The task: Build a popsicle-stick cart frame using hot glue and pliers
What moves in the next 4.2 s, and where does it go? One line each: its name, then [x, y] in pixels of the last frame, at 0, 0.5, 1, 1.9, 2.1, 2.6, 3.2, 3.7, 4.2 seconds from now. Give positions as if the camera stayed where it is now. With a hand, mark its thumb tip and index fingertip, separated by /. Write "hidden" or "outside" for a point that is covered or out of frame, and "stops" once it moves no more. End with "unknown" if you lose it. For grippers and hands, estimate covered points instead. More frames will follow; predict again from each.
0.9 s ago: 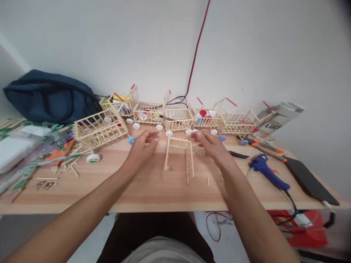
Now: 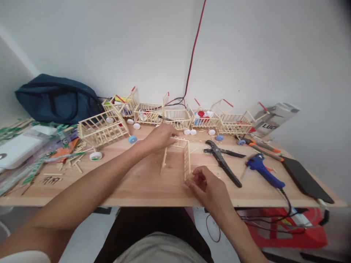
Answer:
U-shaped wooden stick cart frame: [177, 156] [175, 153] [169, 153] [167, 156] stops
left hand: [175, 140]/[178, 139] [165, 137]/[169, 140] [153, 141]/[154, 147] [134, 123]/[138, 124] [138, 133]/[142, 130] [139, 152]/[149, 143] [142, 155]/[157, 151] [138, 154]/[157, 153] [139, 150]/[158, 146]
right hand: [190, 182]/[195, 179] [189, 174]/[193, 174] [187, 162]/[190, 165] [202, 128]/[197, 136] [186, 129]/[185, 135] [181, 184]/[184, 171] [172, 178]/[173, 176] [172, 177]/[173, 176] [169, 177]/[172, 168]

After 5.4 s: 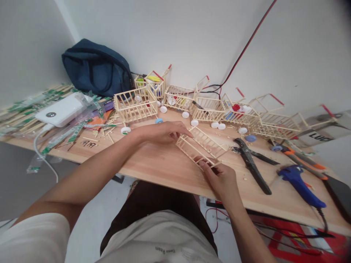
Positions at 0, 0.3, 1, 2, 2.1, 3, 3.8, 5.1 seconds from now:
left hand: [175, 138]/[194, 139] [178, 140]/[191, 140] [177, 138]/[192, 138] [176, 138]/[192, 138] [176, 138]/[192, 137] [180, 142]/[193, 137] stops
right hand: [201, 163]/[197, 159] [201, 162]/[198, 159] [202, 162]/[197, 159] [202, 163]/[197, 159] [202, 163]/[197, 159] [195, 158]/[189, 157] [196, 159]/[188, 159] [195, 159]/[189, 155]

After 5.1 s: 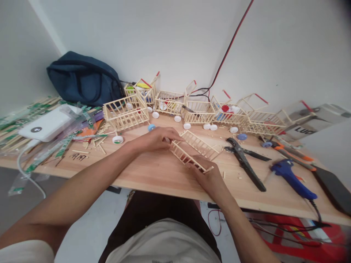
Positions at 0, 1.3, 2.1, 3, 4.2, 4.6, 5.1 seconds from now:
U-shaped wooden stick cart frame: [193, 151] [194, 151] [194, 151] [194, 150] [199, 150] [213, 144] [217, 139]
left hand: [174, 146]/[185, 141] [174, 145]/[185, 142] [173, 145]/[185, 141] [172, 143]/[181, 141] [174, 143]/[185, 131] [185, 143]/[186, 129] [195, 131]/[190, 129]
right hand: [189, 163]/[183, 159] [188, 162]/[182, 162] [189, 162]/[182, 162] [189, 162]/[182, 160] [196, 158]/[189, 154] [219, 144]/[207, 144] [236, 135]/[224, 135]

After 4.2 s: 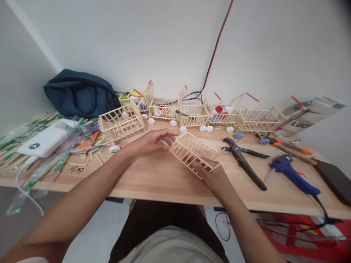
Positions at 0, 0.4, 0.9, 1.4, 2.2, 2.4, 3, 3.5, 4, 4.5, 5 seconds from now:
U-shaped wooden stick cart frame: [195, 153] [207, 147] [209, 142] [212, 140] [212, 148] [202, 150] [191, 151] stops
left hand: [169, 149]/[180, 136] [180, 148]/[180, 134] [187, 136]/[182, 135] [192, 134]/[186, 129] [174, 134]/[176, 130] [171, 137]/[173, 136] [180, 146]/[178, 136] [178, 144]/[176, 130] [175, 143]/[180, 134] stops
right hand: [192, 162]/[185, 159] [212, 146]/[202, 147] [227, 136]/[216, 137] [233, 132]/[219, 139] [222, 159]/[209, 160] [205, 164]/[194, 160] [193, 169]/[184, 164] [194, 170]/[184, 163] [194, 169]/[185, 165] stops

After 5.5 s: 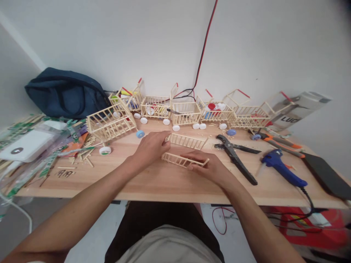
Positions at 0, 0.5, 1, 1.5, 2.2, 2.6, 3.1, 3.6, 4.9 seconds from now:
small slatted wooden stick panel: hidden hidden hidden hidden hidden [160, 81] [190, 121] [179, 117] [209, 126]
left hand: [165, 142]/[171, 135] [166, 142]/[170, 136] [167, 132]/[168, 130] [151, 96]/[157, 92] [158, 104]/[161, 105] [160, 77]/[159, 72] [194, 117]/[183, 113] [179, 113]/[172, 111] [215, 129]/[203, 124]
right hand: [187, 167]/[181, 157] [191, 168]/[185, 157] [227, 152]/[214, 151] [219, 148]/[212, 147] [218, 151]/[211, 151] [221, 149]/[215, 147] [222, 136]/[215, 131] [204, 125]/[199, 133] [218, 127]/[213, 129]

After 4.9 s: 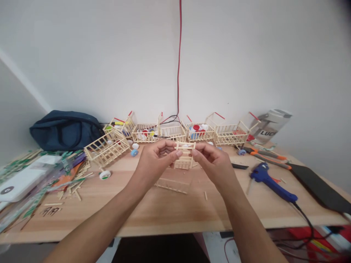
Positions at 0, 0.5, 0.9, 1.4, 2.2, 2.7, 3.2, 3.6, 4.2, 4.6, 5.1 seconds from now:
small slatted wooden stick panel: [185, 152] [195, 158] [200, 159] [205, 161] [206, 162] [202, 164] [202, 163] [206, 165] [203, 166] stops
left hand: [186, 155]/[178, 151] [200, 152]/[194, 144] [206, 157]/[201, 150] [207, 160]/[206, 152] [204, 169]/[206, 158] [205, 162]/[206, 158] [204, 146]/[203, 151] [208, 148]/[199, 161] [207, 150]/[200, 163] [201, 150]/[202, 164] [201, 158]/[204, 157]
right hand: [193, 151]/[191, 153] [205, 154]/[203, 147] [207, 161]/[207, 149] [205, 163]/[206, 147] [206, 162]/[209, 150] [208, 161]/[210, 166] [208, 163]/[211, 175] [205, 169]/[206, 179] [203, 169]/[201, 164] [204, 168]/[200, 160] [202, 166]/[201, 156]

